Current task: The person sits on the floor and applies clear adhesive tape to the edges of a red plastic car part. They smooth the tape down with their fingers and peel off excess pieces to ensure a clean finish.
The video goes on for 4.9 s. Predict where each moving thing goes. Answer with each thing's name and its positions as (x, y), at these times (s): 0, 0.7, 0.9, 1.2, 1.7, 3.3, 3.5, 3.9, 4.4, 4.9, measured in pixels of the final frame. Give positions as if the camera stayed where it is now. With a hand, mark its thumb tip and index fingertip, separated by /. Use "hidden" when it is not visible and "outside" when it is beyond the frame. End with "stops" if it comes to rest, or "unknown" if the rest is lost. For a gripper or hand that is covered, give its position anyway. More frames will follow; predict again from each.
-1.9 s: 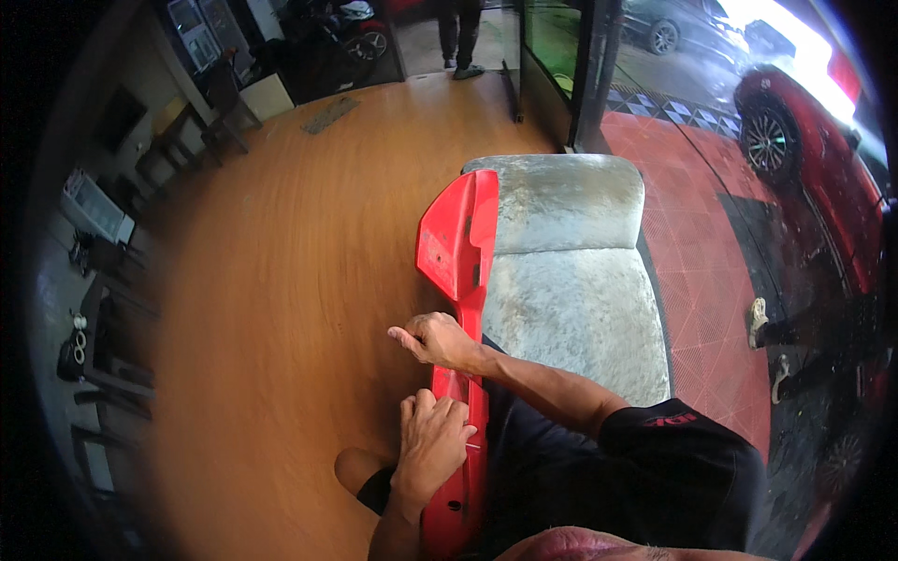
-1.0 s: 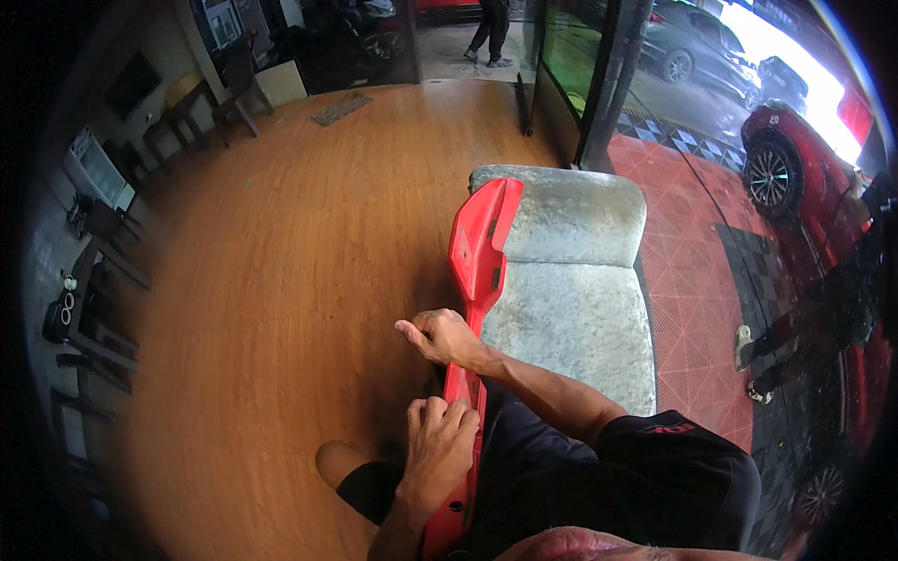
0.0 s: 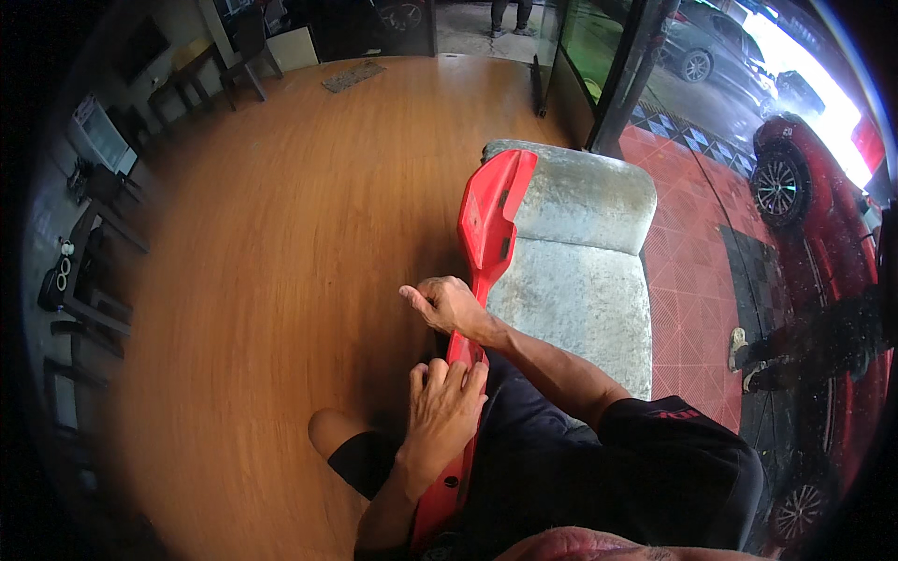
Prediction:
red plastic car bumper: (466, 356) (460, 360) (461, 357) (480, 361) (480, 386) (480, 395) (479, 426) (478, 339) stops
left hand: (485, 397)/(475, 387) (472, 402)/(465, 394) (472, 400)/(465, 394) (482, 381)/(475, 379) (407, 357)/(413, 342) (450, 355)/(457, 360) (485, 358)/(487, 344) (502, 355)/(516, 345) (500, 357)/(519, 352) (493, 358)/(511, 352)
right hand: (403, 291)/(428, 306) (401, 297)/(423, 310) (401, 294)/(424, 307) (416, 277)/(438, 293) (424, 267)/(437, 262) (502, 379)/(497, 366) (493, 389)/(490, 376) (499, 380)/(493, 375) (501, 381)/(507, 385) (495, 386)/(495, 379)

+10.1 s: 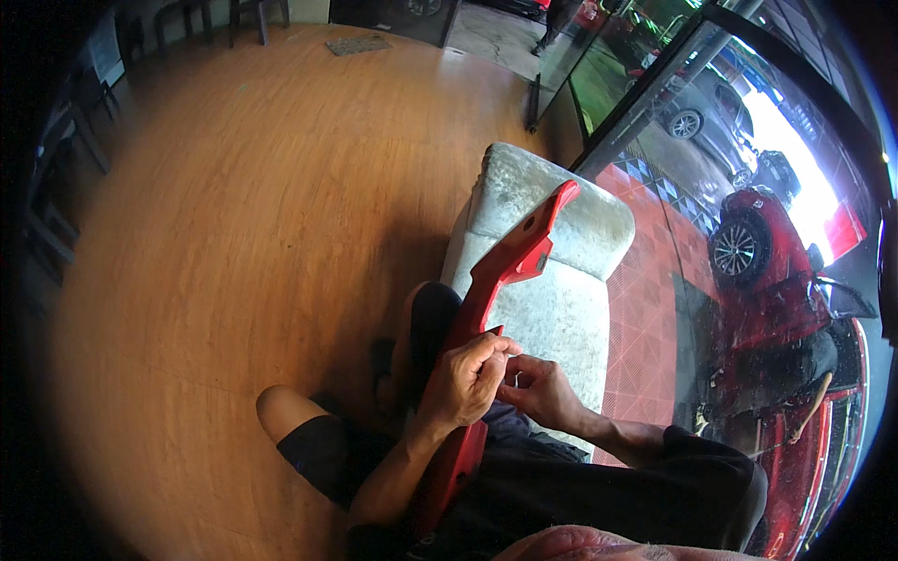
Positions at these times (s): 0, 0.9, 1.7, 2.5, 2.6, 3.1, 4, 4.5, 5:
red plastic car bumper: (467, 330) (468, 329) (468, 329) (466, 329) (465, 329) (465, 329) (465, 409) (456, 401) (446, 411)
left hand: (498, 351)/(511, 352) (500, 349)/(516, 352) (499, 350)/(512, 351) (496, 346)/(512, 348) (496, 346)/(515, 348) (494, 348)/(507, 350) (470, 338)/(490, 339) (459, 338)/(474, 342) (325, 300)/(413, 313)
right hand: (492, 392)/(495, 378) (493, 388)/(494, 378) (491, 390)/(494, 378) (491, 386)/(487, 377) (490, 384)/(486, 377) (489, 387)/(491, 376) (475, 383)/(478, 377) (471, 373)/(478, 345) (397, 328)/(394, 300)

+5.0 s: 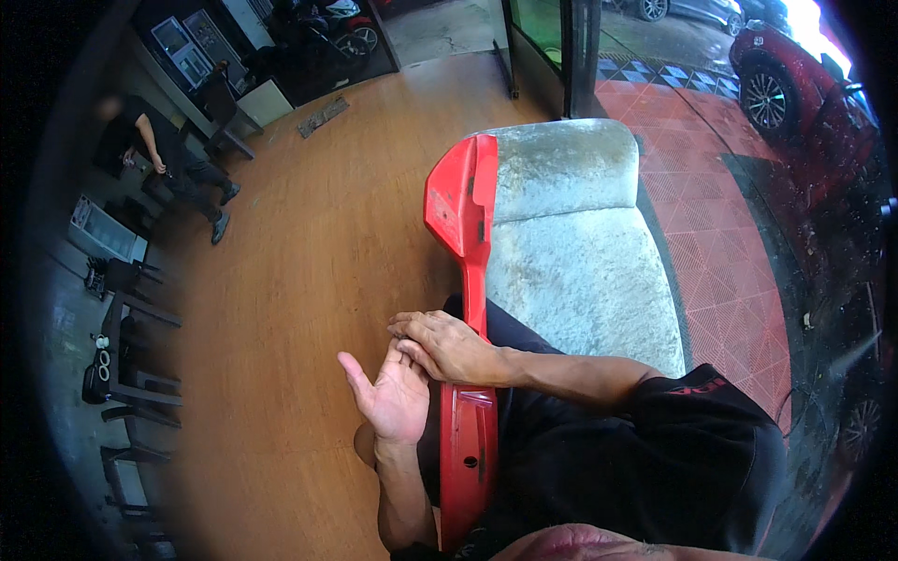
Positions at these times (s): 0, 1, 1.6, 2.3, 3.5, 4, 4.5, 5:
red plastic car bumper: (470, 404) (463, 434) (468, 411) (484, 393) (489, 383) (495, 385) (473, 404) (459, 405)
wad of gray tape scraps: hidden (537, 338) hidden hidden hidden hidden hidden (379, 263)
left hand: (337, 354)/(408, 336) (449, 395)/(407, 354) (441, 409)/(409, 365) (458, 405)/(465, 379) (464, 412)/(478, 394) (466, 410)/(475, 390) (435, 404)/(432, 385) (422, 399)/(422, 398)
right hand: (407, 351)/(397, 330) (470, 391)/(453, 400) (404, 250)/(384, 242) (417, 168)/(400, 159) (414, 175)/(406, 169) (421, 169)/(409, 163) (366, 194)/(365, 191) (377, 270)/(379, 264)

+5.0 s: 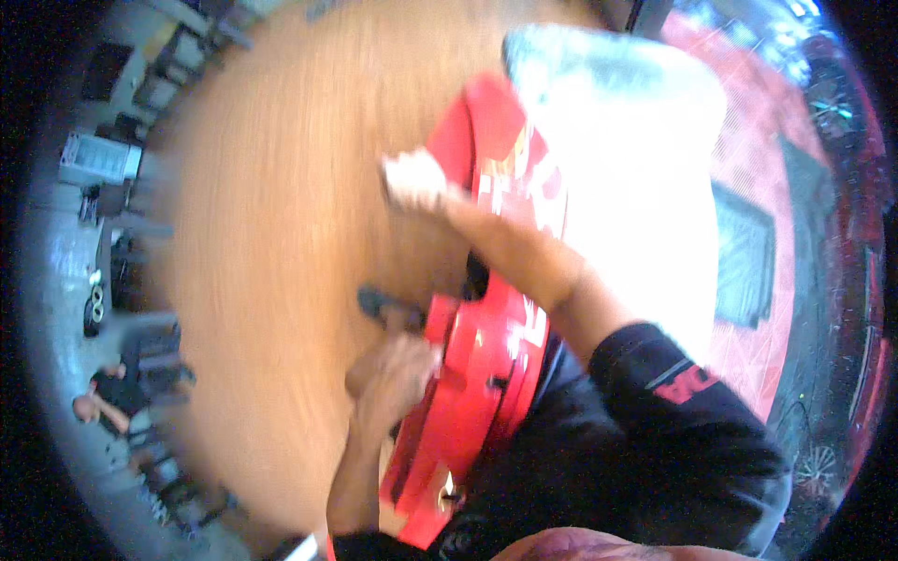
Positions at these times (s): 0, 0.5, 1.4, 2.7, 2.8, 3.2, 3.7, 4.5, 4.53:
red plastic car bumper: (470, 372) (494, 356) (483, 359) (488, 368) (489, 369) (484, 373) (481, 380) (500, 367) (499, 367)
wad of gray tape scraps: (387, 182) (429, 194) hidden (414, 217) (413, 218) hidden hidden (424, 217) (423, 218)
left hand: (430, 367)/(431, 365) (452, 353)/(452, 350) (445, 351)/(448, 341) (452, 362)/(452, 359) (451, 363)/(453, 356) (450, 367)/(451, 361) (444, 372)/(447, 367) (457, 368)/(456, 367) (457, 367)/(456, 366)
right hand: (384, 191)/(387, 183) (428, 197)/(430, 189) (420, 206)/(421, 203) (414, 213)/(420, 220) (414, 213)/(417, 211) (409, 219)/(413, 220) (407, 222)/(411, 223) (421, 216)/(426, 211) (420, 216)/(425, 211)

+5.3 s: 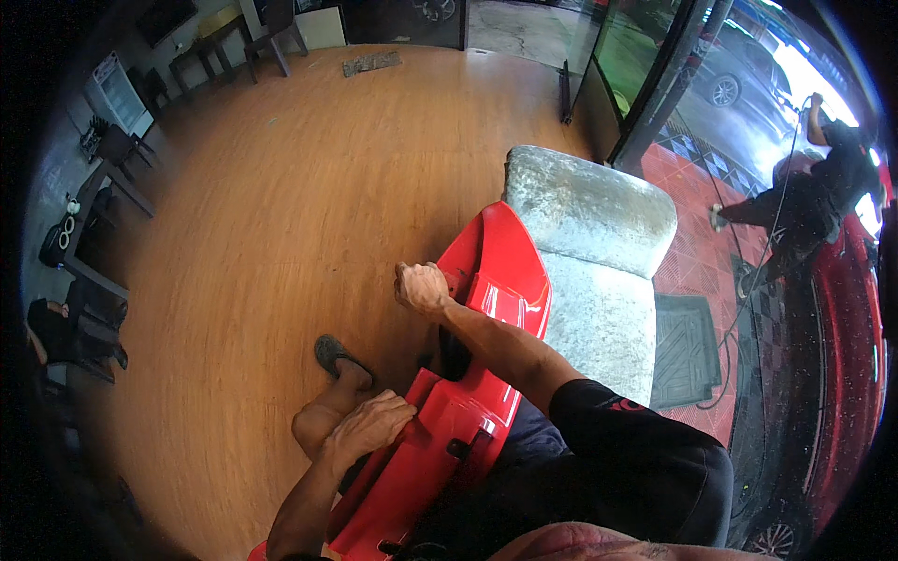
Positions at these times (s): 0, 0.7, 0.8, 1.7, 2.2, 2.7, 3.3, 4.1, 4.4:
left hand: (408, 419)/(408, 416) (407, 414)/(412, 410) (404, 416)/(410, 412) (408, 411)/(415, 403) (406, 411)/(416, 408) (398, 399)/(407, 401) (426, 412)/(420, 415) (418, 412)/(417, 409) (416, 410)/(416, 410)
right hand: (402, 282)/(403, 277) (399, 276)/(401, 274) (395, 280)/(398, 277) (432, 292)/(430, 300) (412, 257)/(415, 263) (414, 259)/(415, 258) (413, 269)/(421, 264) (405, 280)/(409, 276) (405, 279)/(409, 276)

